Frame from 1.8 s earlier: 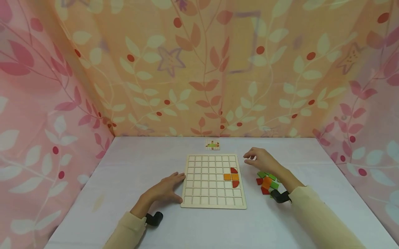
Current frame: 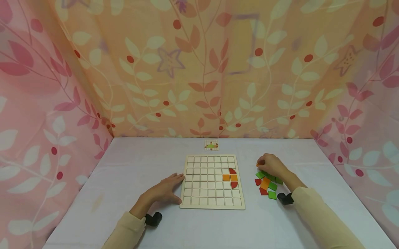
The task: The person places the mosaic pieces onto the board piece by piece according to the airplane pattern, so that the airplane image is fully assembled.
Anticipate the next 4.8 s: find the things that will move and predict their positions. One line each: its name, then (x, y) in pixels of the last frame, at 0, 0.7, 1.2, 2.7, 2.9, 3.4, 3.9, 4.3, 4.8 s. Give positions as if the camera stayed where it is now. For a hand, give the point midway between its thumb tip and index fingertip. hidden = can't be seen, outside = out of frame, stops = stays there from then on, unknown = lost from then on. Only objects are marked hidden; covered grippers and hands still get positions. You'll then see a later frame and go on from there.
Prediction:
orange square tile: (259, 165) (258, 164) (258, 164) (252, 159) (250, 159) (248, 160) (247, 161) (246, 163) (244, 166)
right hand: (257, 167) (256, 167) (257, 167) (249, 161) (249, 161) (247, 162) (245, 163) (244, 164) (241, 167)

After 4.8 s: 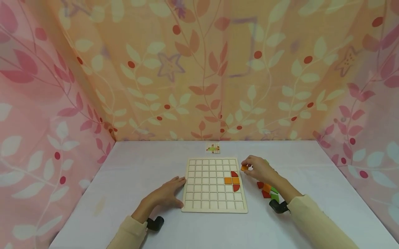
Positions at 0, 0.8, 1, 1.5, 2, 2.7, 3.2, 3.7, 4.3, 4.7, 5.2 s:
orange square tile: (245, 168) (238, 172) (237, 173) (234, 178) (229, 184) stops
right hand: (242, 170) (236, 173) (235, 175) (230, 182) (226, 188) (227, 190) (227, 190) (244, 170) (271, 175) (280, 182) (280, 184)

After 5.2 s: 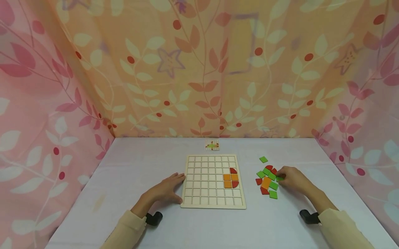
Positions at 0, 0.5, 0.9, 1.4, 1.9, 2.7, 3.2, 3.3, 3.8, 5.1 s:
green square tile: (280, 178) (280, 178) (280, 178) (279, 177) (274, 174) (251, 169) (241, 169) (239, 170) (228, 172) (219, 177)
right hand: (278, 181) (280, 180) (279, 181) (279, 180) (273, 175) (249, 171) (238, 171) (236, 172) (226, 174) (216, 179)

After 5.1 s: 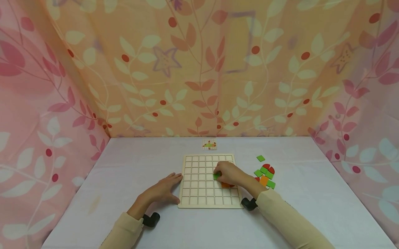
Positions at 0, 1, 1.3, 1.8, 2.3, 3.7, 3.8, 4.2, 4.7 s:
green square tile: (261, 158) hidden hidden (260, 158) (260, 158) (253, 161) (251, 163) (244, 168) (233, 172)
right hand: (214, 179) (245, 159) (252, 157) (258, 160) (258, 161) (250, 164) (248, 165) (241, 170) (230, 175)

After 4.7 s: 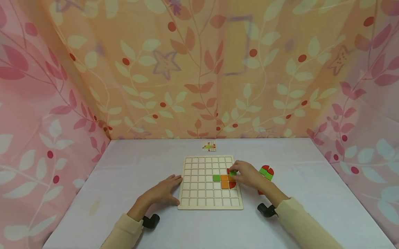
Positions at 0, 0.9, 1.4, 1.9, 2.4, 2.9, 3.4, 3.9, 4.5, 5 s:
green square tile: (233, 173) (219, 180) (217, 182) stops
right hand: (229, 176) (216, 183) (213, 186) (213, 188) (213, 188) (216, 185) (231, 177) (248, 174) (255, 177) (254, 177)

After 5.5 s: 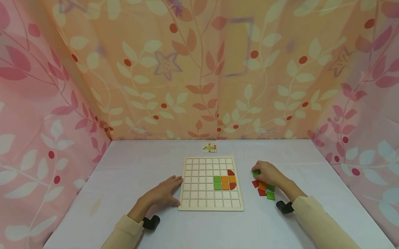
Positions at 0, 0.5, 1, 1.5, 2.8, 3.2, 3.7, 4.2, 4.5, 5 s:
green square tile: (256, 173) (247, 170) (234, 171) (230, 172) (212, 175) (210, 177) stops
right hand: (253, 177) (244, 173) (231, 172) (226, 175) (208, 179) (206, 181) (206, 181) (206, 181) (207, 178) (224, 170)

